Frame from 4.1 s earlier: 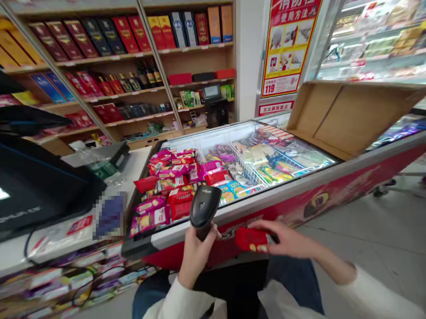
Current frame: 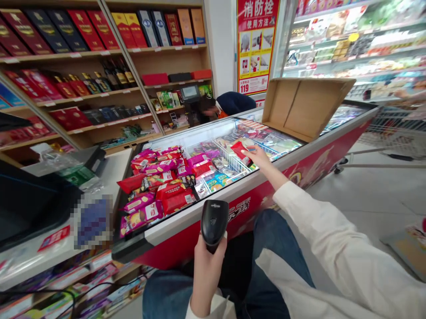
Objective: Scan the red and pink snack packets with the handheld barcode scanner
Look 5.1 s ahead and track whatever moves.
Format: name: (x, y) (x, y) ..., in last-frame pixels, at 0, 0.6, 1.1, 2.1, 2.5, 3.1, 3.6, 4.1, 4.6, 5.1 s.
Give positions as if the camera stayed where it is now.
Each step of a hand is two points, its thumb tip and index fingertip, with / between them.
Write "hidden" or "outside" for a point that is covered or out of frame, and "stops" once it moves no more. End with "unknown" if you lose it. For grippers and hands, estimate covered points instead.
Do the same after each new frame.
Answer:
black handheld barcode scanner: (214, 222) (213, 212) (224, 213) (228, 212) (220, 216) (214, 219) (218, 212) (215, 204) (216, 205) (209, 213)
red snack packet: (242, 152) (264, 147) stops
red snack packet: (203, 168) (203, 168) (231, 157) (238, 164) (244, 148) (248, 148) stops
pink snack packet: (198, 159) (198, 159) (198, 159) (198, 159) (198, 159) (197, 161) (218, 156) (220, 159) (220, 160) (235, 147)
left hand: (223, 233)/(220, 238) (220, 222)/(216, 226) (230, 224)/(225, 224) (234, 225)/(230, 223) (226, 228)/(222, 226) (219, 229)/(216, 229) (224, 222)/(220, 220) (224, 213)/(219, 213) (225, 214)/(220, 215) (217, 222)/(214, 224)
right hand: (238, 152)/(245, 150) (206, 171)/(200, 166) (229, 166)/(231, 159) (241, 167)/(243, 165) (247, 150)/(249, 146) (201, 165)/(200, 159) (217, 161)/(221, 154) (220, 161)/(223, 157) (220, 162)/(223, 158) (234, 150)/(238, 149)

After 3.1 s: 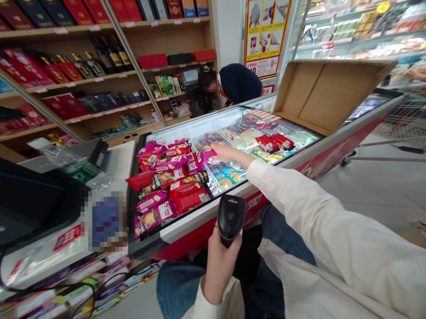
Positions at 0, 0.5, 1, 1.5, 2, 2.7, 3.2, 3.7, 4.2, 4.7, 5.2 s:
black handheld barcode scanner: (231, 218) (235, 211) (232, 203) (233, 205) (225, 212) (216, 219) (230, 211) (234, 204) (235, 205) (226, 215) (232, 229)
pink snack packet: (207, 155) (235, 151) (237, 156) (237, 156) (249, 141) (258, 145) stops
red snack packet: (185, 187) (185, 187) (185, 187) (185, 187) (185, 187) (184, 189) (233, 158) (237, 156) (237, 155) (241, 145) (248, 148)
left hand: (238, 230)/(233, 228) (244, 223)/(238, 220) (243, 214)/(236, 212) (244, 215)/(237, 214) (235, 222)/(230, 223) (226, 230)/(222, 230) (240, 223)/(234, 222) (243, 215)/(236, 210) (244, 217)/(236, 211) (234, 227)/(229, 225) (236, 245)/(233, 234)
right hand: (211, 159)/(209, 152) (232, 156)/(234, 148) (236, 157)/(237, 152) (235, 158)/(237, 152) (246, 144)/(250, 141) (192, 194)/(189, 182) (235, 157)/(232, 155) (240, 156)/(238, 152) (239, 157)/(238, 151) (236, 147)/(233, 143) (201, 207)/(194, 197)

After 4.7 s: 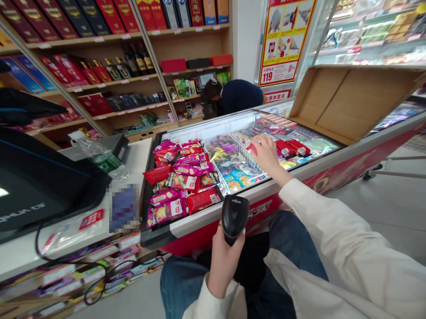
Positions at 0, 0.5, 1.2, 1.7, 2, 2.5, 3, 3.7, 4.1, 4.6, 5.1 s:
black handheld barcode scanner: (234, 216) (240, 230) (239, 212) (238, 207) (237, 209) (239, 211) (240, 209) (237, 208) (222, 218) (218, 223) (218, 223)
red snack packet: (254, 148) (265, 154) stops
red snack packet: (203, 199) (204, 199) (244, 161) (247, 161) (246, 163) (248, 167) (249, 165) (249, 166) (248, 157) (258, 160) (258, 160)
left hand: (242, 229)/(237, 227) (243, 247)/(241, 236) (247, 225)/(242, 221) (245, 222)/(240, 215) (245, 223)/(239, 218) (248, 227)/(241, 220) (249, 224)/(242, 217) (246, 223)/(239, 217) (233, 229)/(227, 228) (227, 236)/(222, 235) (226, 236)/(221, 235)
right hand: (248, 150)/(246, 145) (210, 206)/(204, 195) (240, 161)/(242, 156) (243, 161)/(244, 156) (241, 162)/(243, 157) (243, 163)/(244, 156) (243, 164)/(245, 157) (241, 164)/(242, 157) (245, 157)/(250, 151) (198, 176)/(191, 167) (193, 170)/(195, 162)

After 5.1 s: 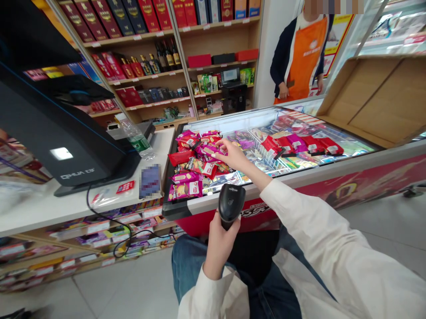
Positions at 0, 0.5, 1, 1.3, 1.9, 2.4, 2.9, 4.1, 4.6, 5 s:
black handheld barcode scanner: (231, 204) (244, 198) (247, 188) (246, 188) (238, 194) (235, 199) (236, 197) (244, 189) stops
pink snack packet: (213, 151) (251, 155) (254, 154) (255, 153) (268, 142) (285, 145) stops
red snack packet: (223, 167) (223, 167) (223, 167) (223, 167) (223, 167) (223, 167) (241, 160) (258, 151) stops
left hand: (238, 216)/(232, 215) (250, 210)/(244, 206) (255, 201)/(248, 198) (255, 200)/(248, 198) (248, 205)/(242, 204) (244, 210)/(238, 209) (244, 208)/(239, 207) (253, 201)/(247, 199) (257, 201)/(250, 202) (257, 202)/(249, 203)
right hand: (212, 155)/(214, 148) (250, 158)/(251, 151) (246, 166)/(250, 152) (247, 166)/(249, 152) (266, 147)/(266, 139) (224, 176)/(218, 165) (244, 164)/(243, 158) (255, 157)/(255, 152) stops

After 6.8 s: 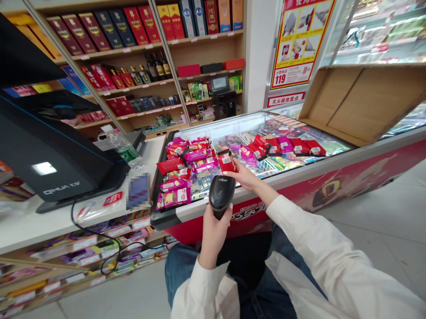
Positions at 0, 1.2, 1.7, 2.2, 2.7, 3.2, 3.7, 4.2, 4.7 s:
black handheld barcode scanner: (221, 194) (214, 199) (210, 213) (213, 210) (217, 203) (218, 192) (215, 194) (223, 196) (217, 199)
red snack packet: (226, 162) (256, 142) (261, 144) stops
pink snack packet: (174, 198) (174, 198) (174, 198) (183, 198) (222, 164) (225, 160) (233, 152) (281, 140) (274, 137)
left hand: (231, 203)/(225, 207) (225, 207)/(218, 211) (218, 224)/(213, 224) (221, 221)/(216, 220) (227, 213)/(220, 214) (228, 200)/(224, 201) (226, 201)/(222, 204) (233, 204)/(228, 208) (226, 207)/(222, 211)
right hand: (221, 174)/(223, 162) (255, 138)/(258, 135) (182, 204)/(179, 190) (197, 198)/(197, 194) (227, 162)/(228, 162) (231, 158)/(231, 158) (238, 154)/(241, 152) (274, 140)/(277, 135) (211, 167)/(210, 160)

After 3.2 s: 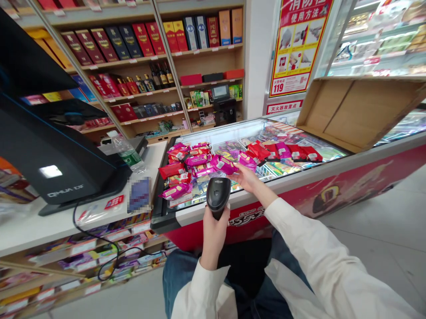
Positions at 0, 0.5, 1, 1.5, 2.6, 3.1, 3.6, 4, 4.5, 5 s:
black handheld barcode scanner: (218, 196) (215, 198) (222, 200) (216, 203) (227, 195) (229, 193) (231, 194) (230, 194) (232, 194) (223, 195)
pink snack packet: (225, 165) (232, 158) (279, 146) (272, 143) stops
pink snack packet: (203, 170) (203, 170) (203, 170) (203, 170) (236, 162) (237, 162) (237, 163) (236, 162) (235, 162) (232, 162)
left hand: (227, 204)/(223, 205) (225, 205)/(221, 209) (232, 208)/(227, 212) (226, 210)/(222, 215) (236, 204)/(230, 205) (236, 202)/(232, 203) (238, 204)/(233, 209) (238, 205)/(233, 208) (239, 203)/(235, 207) (233, 204)/(228, 207)
right hand: (230, 163)/(231, 163) (237, 159)/(240, 157) (272, 146)/(275, 141) (211, 171)/(210, 164) (228, 175)/(230, 170) (233, 176)/(232, 171) (236, 175)/(233, 169) (236, 175)/(235, 170) (236, 174)/(234, 168) (236, 175)/(236, 163)

